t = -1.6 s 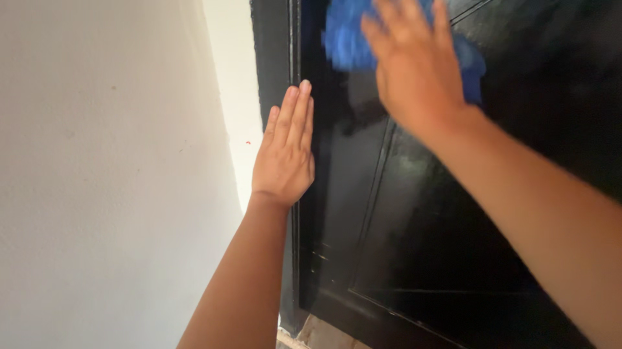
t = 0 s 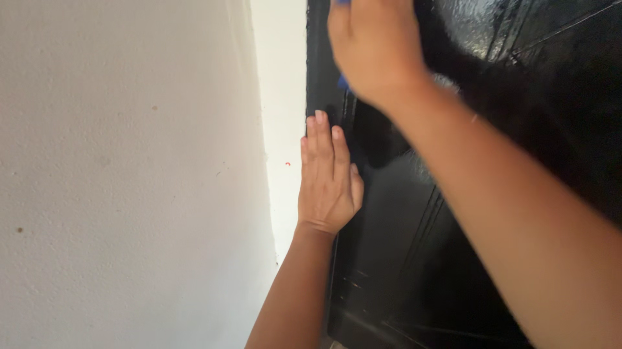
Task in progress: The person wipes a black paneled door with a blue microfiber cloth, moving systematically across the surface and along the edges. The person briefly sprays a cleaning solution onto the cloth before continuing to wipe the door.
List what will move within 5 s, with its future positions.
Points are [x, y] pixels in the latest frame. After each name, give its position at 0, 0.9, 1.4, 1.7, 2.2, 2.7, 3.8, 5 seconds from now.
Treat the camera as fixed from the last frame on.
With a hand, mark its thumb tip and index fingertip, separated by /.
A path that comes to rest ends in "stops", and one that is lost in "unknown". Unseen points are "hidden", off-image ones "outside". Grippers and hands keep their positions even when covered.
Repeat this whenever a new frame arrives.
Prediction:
blue microfiber cleaning mitt: [344, 29] [351, 37] [346, 79] [344, 92] [341, 134] [338, 168] [332, 234] [346, 136]
left hand: [349, 169]/[337, 125] [350, 170]/[333, 132] [352, 180]/[331, 141] [342, 193]/[324, 153] [308, 212]/[288, 179] [323, 220]/[327, 188] [319, 281]/[321, 249] [322, 192]/[329, 147]
right hand: [338, 13]/outside [333, 107]/[323, 31] [329, 139]/[319, 78] [328, 151]/[318, 95] [327, 183]/[316, 136] [329, 210]/[324, 178] [329, 274]/[322, 247] [336, 190]/[326, 142]

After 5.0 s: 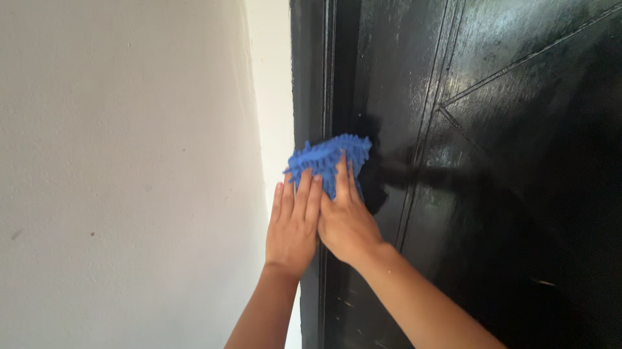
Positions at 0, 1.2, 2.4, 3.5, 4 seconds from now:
blue microfiber cleaning mitt: [328, 167] [338, 239] [408, 252] [481, 196] [535, 190]
left hand: [310, 213]/[314, 176] [318, 293]/[323, 250] [357, 298]/[368, 248] [422, 245]/[443, 197] [460, 240]/[492, 189]
right hand: [321, 211]/[312, 172] [338, 269]/[329, 251] [397, 288]/[386, 262] [469, 242]/[449, 206] [515, 245]/[495, 204]

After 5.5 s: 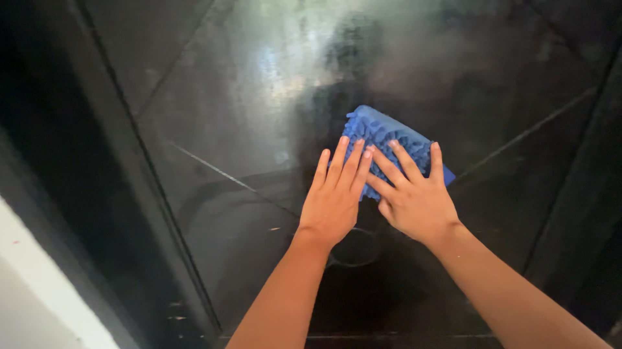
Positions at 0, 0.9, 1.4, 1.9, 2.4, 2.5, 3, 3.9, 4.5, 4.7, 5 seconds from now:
blue microfiber cleaning mitt: [394, 150] [517, 133] [581, 148] [592, 186] [528, 198] [514, 201] [430, 210] [297, 219] [203, 239] [218, 244] [261, 253]
left hand: [350, 189]/[366, 148] [470, 171]/[502, 136] [512, 190]/[541, 157] [529, 211]/[549, 181] [461, 217]/[488, 191] [446, 219]/[477, 196] [375, 226]/[389, 206] [241, 239]/[244, 221] [151, 277]/[150, 266] [166, 277]/[165, 271] [212, 284]/[209, 274]
right hand: [383, 198]/[365, 168] [491, 190]/[490, 154] [533, 197]/[549, 160] [530, 216]/[560, 188] [472, 224]/[493, 198] [457, 228]/[478, 202] [389, 238]/[400, 215] [270, 261]/[265, 239] [209, 281]/[180, 265] [222, 281]/[197, 265] [262, 286]/[238, 269]

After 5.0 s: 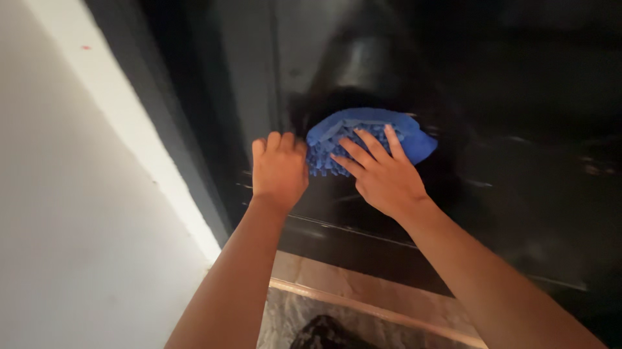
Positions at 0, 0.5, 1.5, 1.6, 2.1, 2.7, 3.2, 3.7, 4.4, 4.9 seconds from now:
blue microfiber cleaning mitt: [367, 142] [482, 169] outside outside outside [564, 313] [585, 305] [519, 303] [566, 273] [499, 224]
left hand: [302, 163]/[300, 151] [401, 190]/[394, 186] [526, 272]/[534, 265] [520, 276]/[532, 266] [501, 294]/[517, 269] [499, 306]/[513, 267] [496, 308]/[511, 267] [497, 310]/[511, 267] [432, 284]/[453, 260] [372, 266]/[393, 245]
right hand: [360, 178]/[337, 154] [469, 206]/[448, 177] [614, 252]/outside [613, 261]/outside [608, 285]/[616, 291] [578, 308]/[558, 298] [595, 295]/[578, 272] [536, 295]/[519, 276] [561, 262]/[569, 263] [448, 237]/[464, 222]

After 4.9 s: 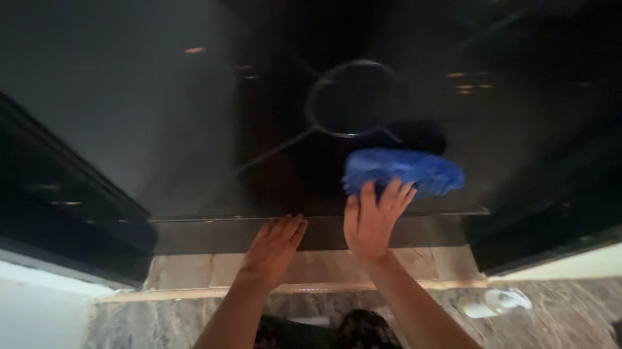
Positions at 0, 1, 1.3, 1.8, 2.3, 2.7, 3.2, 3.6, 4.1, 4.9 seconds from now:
blue microfiber cleaning mitt: [400, 173] [209, 203] [172, 202] [244, 209] [187, 212] [228, 221] [161, 211] [170, 222] [131, 169] [167, 226]
left hand: [282, 250]/[302, 219] [165, 262]/[169, 232] [156, 268]/[142, 231] [162, 263]/[145, 222] [166, 261]/[143, 226] [192, 264]/[184, 237] [151, 271]/[123, 235] [166, 277]/[142, 239] [143, 261]/[105, 225] [153, 272]/[134, 237]
right hand: [353, 199]/[365, 179] [215, 230]/[189, 215] [185, 231]/[163, 217] [255, 232]/[229, 220] [206, 237]/[180, 225] [245, 242]/[228, 231] [175, 238]/[151, 224] [184, 246]/[171, 232] [138, 213]/[111, 192] [189, 250]/[174, 237]

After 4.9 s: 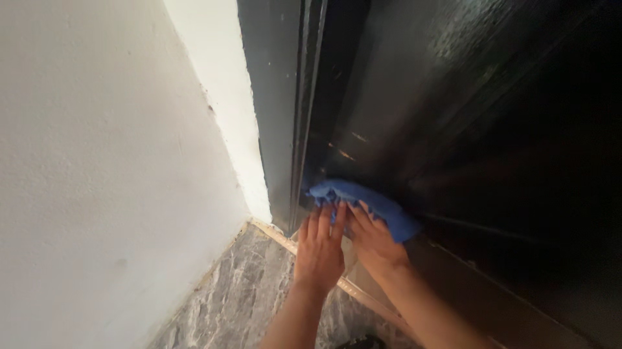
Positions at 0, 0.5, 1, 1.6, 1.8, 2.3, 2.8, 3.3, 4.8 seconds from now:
blue microfiber cleaning mitt: [362, 207] [376, 206] [352, 207] [370, 215] [383, 200] [496, 138] outside hidden hidden
left hand: [333, 245]/[339, 203] [337, 240]/[343, 202] [326, 247]/[327, 206] [338, 250]/[343, 210] [353, 242]/[355, 196] [425, 227]/[456, 154] outside unknown
right hand: [361, 239]/[353, 216] [368, 243]/[360, 215] [352, 232]/[339, 206] [368, 247]/[364, 225] [381, 236]/[378, 213] [464, 196]/[450, 151] outside unknown

